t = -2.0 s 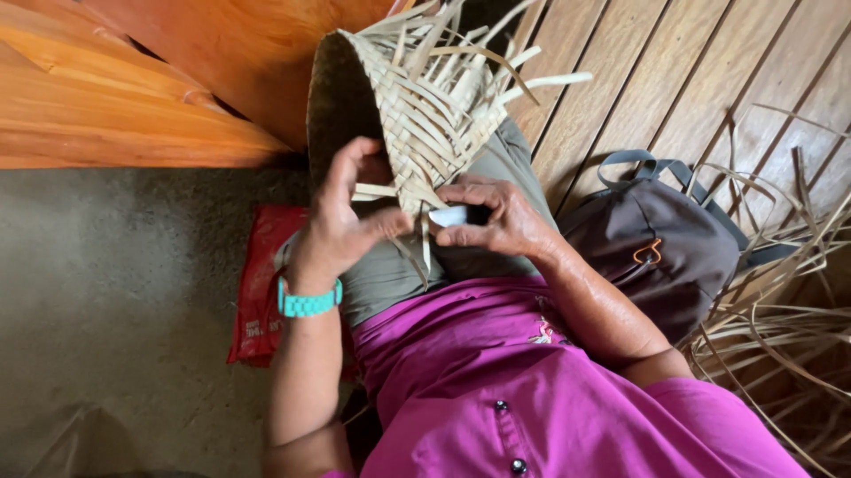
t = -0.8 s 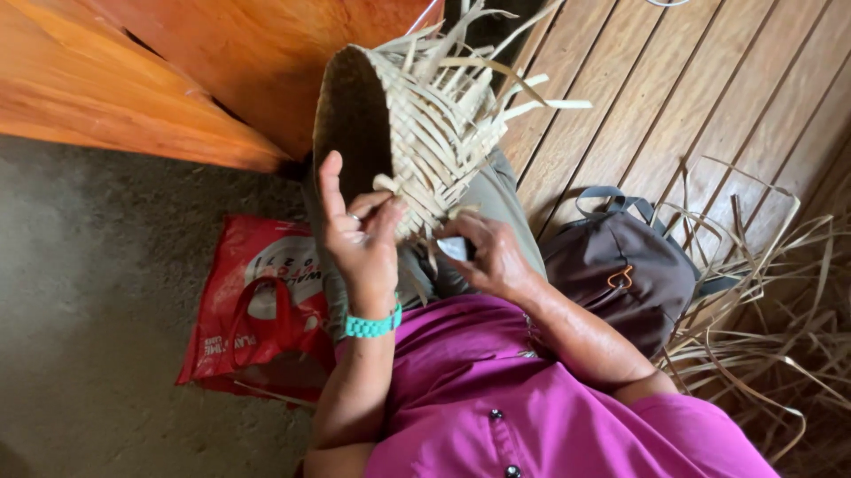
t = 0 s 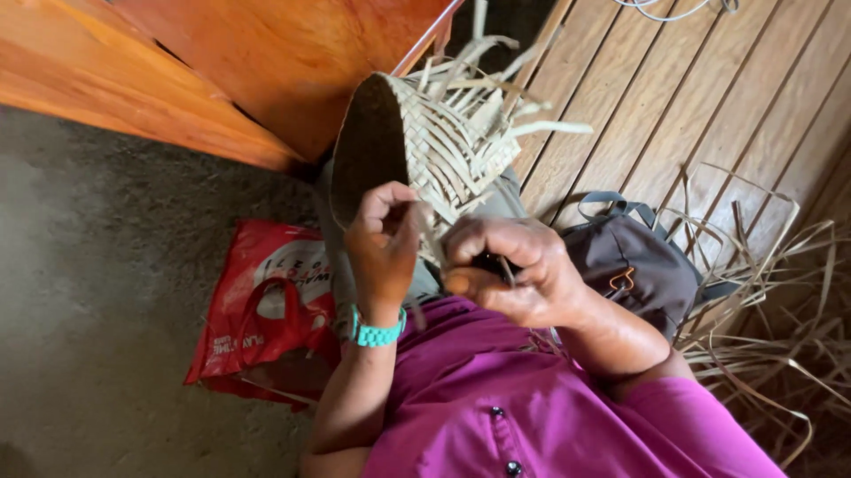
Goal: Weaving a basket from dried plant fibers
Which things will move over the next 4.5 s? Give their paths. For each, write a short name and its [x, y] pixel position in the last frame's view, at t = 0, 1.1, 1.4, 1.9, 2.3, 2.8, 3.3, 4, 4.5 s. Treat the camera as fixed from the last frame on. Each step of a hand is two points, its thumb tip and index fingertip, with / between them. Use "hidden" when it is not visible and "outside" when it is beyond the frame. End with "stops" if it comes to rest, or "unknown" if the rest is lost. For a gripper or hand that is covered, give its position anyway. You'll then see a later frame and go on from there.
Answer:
woven palm-fiber basket: [419, 153] [406, 166] [409, 167] [404, 164] [402, 164] [402, 160] [406, 160] stops
small knife with dark handle: [500, 267] [476, 242] [476, 240] [467, 232] stops
left hand: [431, 210]/[421, 194] [401, 222]/[402, 210] [409, 232]/[409, 217] [409, 226]/[406, 210] [416, 225]/[409, 213] [414, 220]/[426, 222] [410, 231]/[410, 233] [408, 229]/[383, 243] [390, 211]/[378, 230]
right hand: [453, 296]/[460, 266] [441, 243]/[441, 231] [440, 244]/[442, 234] [436, 246]/[446, 239] stops

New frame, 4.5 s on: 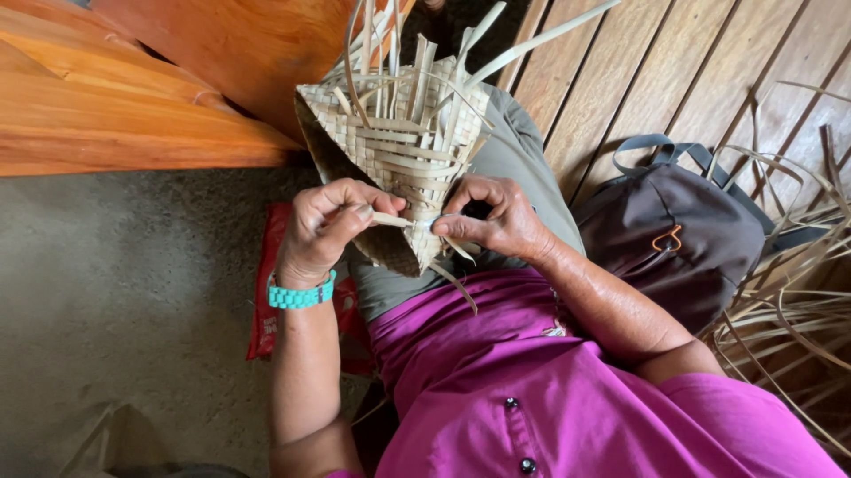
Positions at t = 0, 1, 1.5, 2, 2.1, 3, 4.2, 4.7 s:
woven palm-fiber basket: [394, 149] [395, 151] [407, 142] [409, 134] [409, 136] [412, 146] [404, 156] [405, 159]
small knife with dark handle: [465, 212] [467, 210] [472, 220] [471, 221] [467, 223] [469, 204] [484, 227] [502, 241]
left hand: [376, 210]/[369, 231] [390, 215]/[382, 230] [408, 203]/[405, 209] [409, 203]/[381, 167] [406, 203]/[377, 169] [444, 222]/[442, 216] [423, 218]/[406, 196] [442, 221]/[430, 198]
right hand: [437, 235]/[452, 223] [439, 228]/[449, 218] [444, 247]/[454, 208] [443, 239]/[450, 213] [441, 240]/[449, 218] [450, 226]/[456, 223] [460, 243]/[467, 227] [464, 263]/[470, 264]

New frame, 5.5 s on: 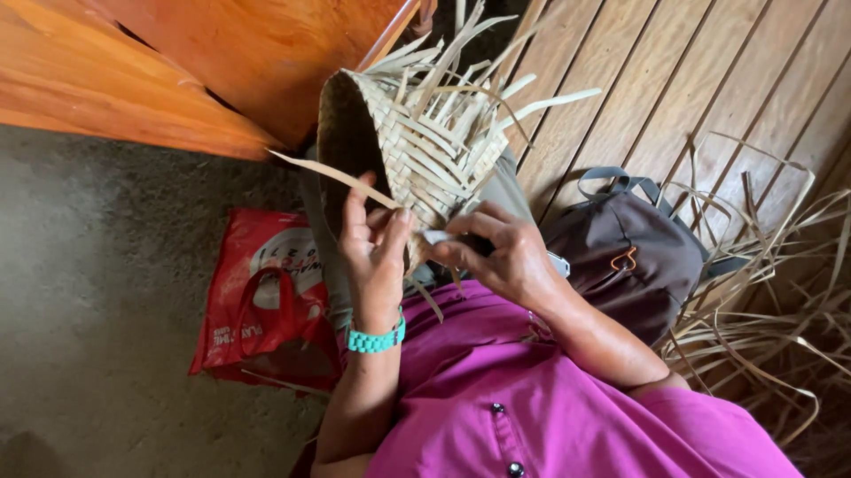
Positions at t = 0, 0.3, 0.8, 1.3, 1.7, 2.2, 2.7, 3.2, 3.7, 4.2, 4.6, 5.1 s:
small knife with dark handle: [468, 244] [465, 232] [469, 231] [466, 223] [468, 223] [470, 223] [470, 221] [466, 225] [469, 221] stops
left hand: [410, 211]/[385, 179] [409, 211]/[402, 192] [414, 216]/[401, 193] [413, 218]/[404, 193] [423, 218]/[422, 226] [424, 223]/[422, 228] [425, 226]/[420, 223] [427, 223]/[426, 229] [426, 216]/[397, 201] [412, 235]/[432, 228] [412, 233]/[418, 222] [394, 233]/[385, 244]
right hand: [439, 251]/[448, 232] [437, 239]/[442, 221] [440, 234]/[445, 218] [438, 236]/[448, 228] [439, 240]/[451, 228] [445, 240]/[457, 231] [440, 240]/[453, 229] stops

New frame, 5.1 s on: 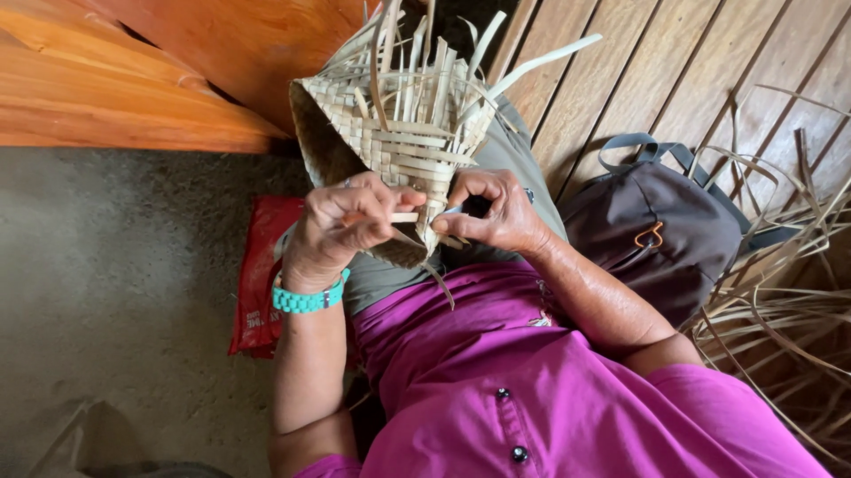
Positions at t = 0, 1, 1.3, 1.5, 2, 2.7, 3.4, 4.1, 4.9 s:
small knife with dark handle: [467, 206] [464, 210] [464, 211] [464, 210] [458, 213] [465, 206] [479, 217] [464, 225] [479, 272]
left hand: [386, 226]/[381, 237] [407, 223]/[389, 229] [410, 223]/[394, 229] [416, 224]/[399, 229] [420, 211]/[412, 215] [426, 207]/[399, 182] [427, 214]/[417, 212] [408, 212]/[407, 210] [383, 208]/[384, 204]
right hand: [439, 227]/[458, 218] [436, 230]/[455, 222] [436, 229]/[454, 221] [436, 229]/[453, 222] [434, 235]/[449, 212] [440, 220]/[449, 216] [434, 227]/[441, 227] [425, 235]/[429, 225] [459, 299]/[458, 268]

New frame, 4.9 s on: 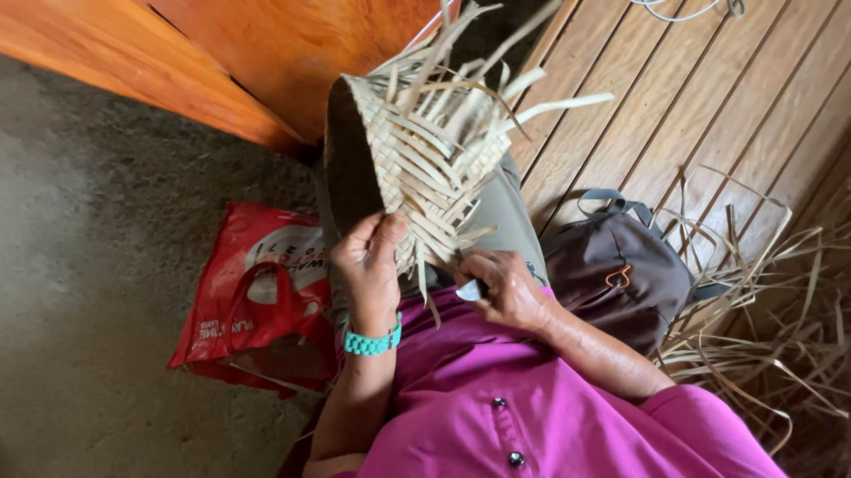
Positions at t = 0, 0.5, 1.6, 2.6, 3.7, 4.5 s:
woven palm-fiber basket: [412, 162] [315, 207] [453, 227] [478, 171] [456, 171] [456, 169]
small knife with dark handle: [473, 289] [550, 221] hidden [572, 282] stops
left hand: [403, 213]/[402, 210] [299, 292]/[297, 264] [425, 302]/[402, 291] [429, 235]/[432, 212] [422, 190]/[410, 198] [419, 189]/[402, 168]
right hand: [471, 306]/[463, 280] [533, 237]/[558, 213] [611, 347]/[582, 319] [502, 248]/[521, 206] [475, 274]/[476, 264] [523, 260]/[522, 251]

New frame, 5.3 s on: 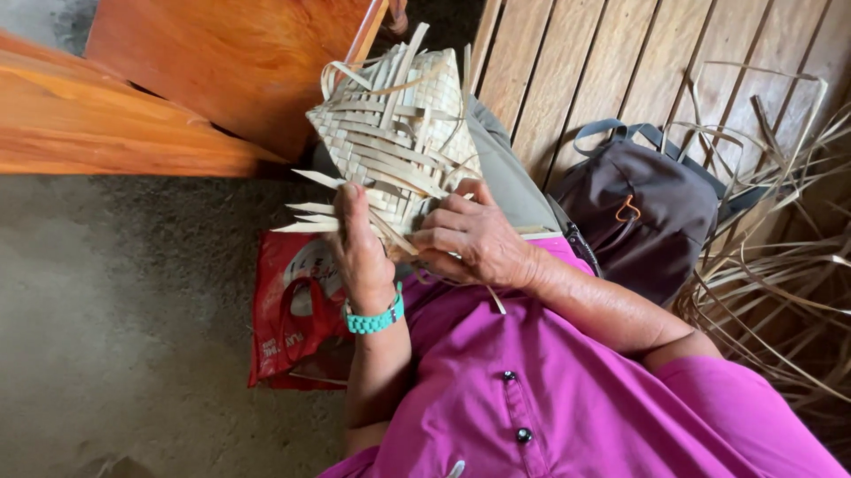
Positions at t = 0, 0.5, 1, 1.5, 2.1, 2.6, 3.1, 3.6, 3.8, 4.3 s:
woven palm-fiber basket: [396, 153] [395, 153] [393, 159] [374, 158] [386, 164] [389, 159] [387, 164] stops
left hand: [358, 187]/[365, 179] [388, 204]/[364, 180] [366, 184]/[346, 175] [342, 184]/[340, 183] [363, 199]/[362, 193] [396, 218]/[398, 224] [400, 228]/[406, 225] [399, 228]/[404, 235] [402, 232]/[403, 234] [385, 218]/[386, 216]
right hand: [414, 254]/[416, 244] [423, 234]/[435, 229] [418, 267]/[413, 250] [490, 170]/[491, 160] [419, 232]/[419, 223] [411, 213]/[412, 210] [420, 194]/[425, 211] [418, 203]/[428, 210] [422, 210]/[417, 203] [409, 214]/[414, 213]

